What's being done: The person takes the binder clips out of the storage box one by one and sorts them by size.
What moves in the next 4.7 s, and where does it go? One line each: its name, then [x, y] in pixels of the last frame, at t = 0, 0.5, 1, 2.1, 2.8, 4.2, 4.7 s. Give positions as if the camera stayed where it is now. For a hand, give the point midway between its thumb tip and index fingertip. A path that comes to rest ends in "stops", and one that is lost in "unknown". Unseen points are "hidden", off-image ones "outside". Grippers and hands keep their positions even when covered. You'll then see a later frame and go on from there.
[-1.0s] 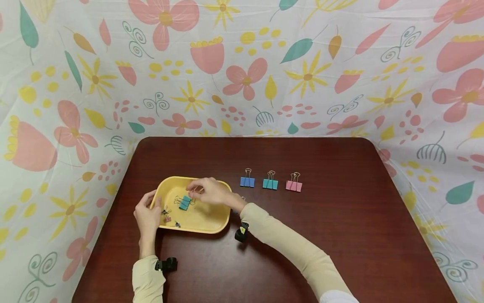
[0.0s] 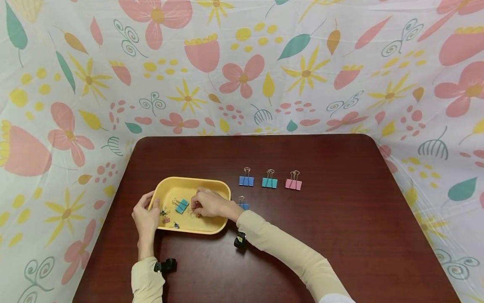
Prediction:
medium pink binder clip: [195, 210] [192, 210] [194, 208] [225, 192] [255, 194] [263, 208] [263, 208]
right hand: [202, 213] [199, 207] [198, 203] [233, 181] [263, 184] [268, 190] [232, 181]

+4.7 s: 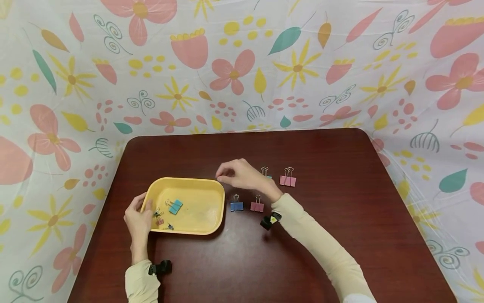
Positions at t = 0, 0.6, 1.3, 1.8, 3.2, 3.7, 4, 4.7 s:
medium teal binder clip: [176, 206] [176, 206] [176, 206] [174, 206] [188, 201] [204, 197] [209, 195] [227, 199]
right hand: [225, 180] [183, 191] [170, 203] [174, 211] [191, 195] [207, 189] [213, 187] [231, 190]

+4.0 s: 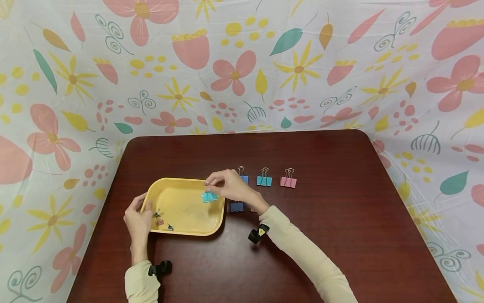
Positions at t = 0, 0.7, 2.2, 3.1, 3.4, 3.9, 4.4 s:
medium teal binder clip: [209, 196] [228, 200] [280, 209] stops
right hand: [213, 188] [231, 191] [285, 201] [288, 200] [287, 192] [269, 183] [229, 189]

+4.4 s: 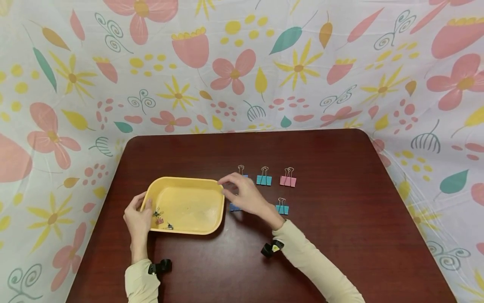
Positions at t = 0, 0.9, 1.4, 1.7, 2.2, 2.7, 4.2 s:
small blue binder clip: [170, 226] [170, 226] [171, 226] [172, 226] [173, 226] [180, 227] [234, 222]
right hand: [229, 188] [181, 209] [172, 224] [170, 226] [180, 227] [185, 225] [240, 218]

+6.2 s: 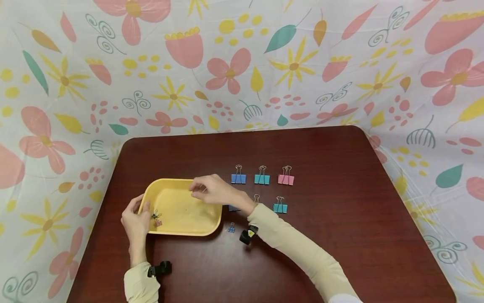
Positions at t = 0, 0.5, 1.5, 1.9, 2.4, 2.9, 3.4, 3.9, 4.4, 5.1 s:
small pink binder clip: [159, 223] [159, 223] [164, 225] [166, 225] [179, 212] [188, 211] [205, 205] [216, 203] [237, 207] [250, 227]
small teal binder clip: [154, 216] [154, 216] [160, 222] [163, 225] [173, 213] [176, 218] stops
right hand: [198, 194] [173, 201] [169, 226] [173, 221] [183, 211] [193, 208] [209, 203] [221, 200] [242, 202] [256, 222]

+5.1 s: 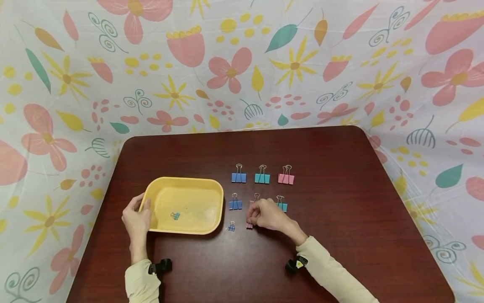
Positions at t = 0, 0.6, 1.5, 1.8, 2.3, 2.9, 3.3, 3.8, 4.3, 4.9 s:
small teal binder clip: [176, 216] [176, 216] [176, 216] [176, 216] [176, 216] [170, 221] [178, 227] [187, 216] [200, 211] [207, 206]
right hand: [256, 221] [257, 223] [241, 201] [220, 198] [190, 212] [174, 226] [181, 226] [190, 212] [203, 208] [209, 201]

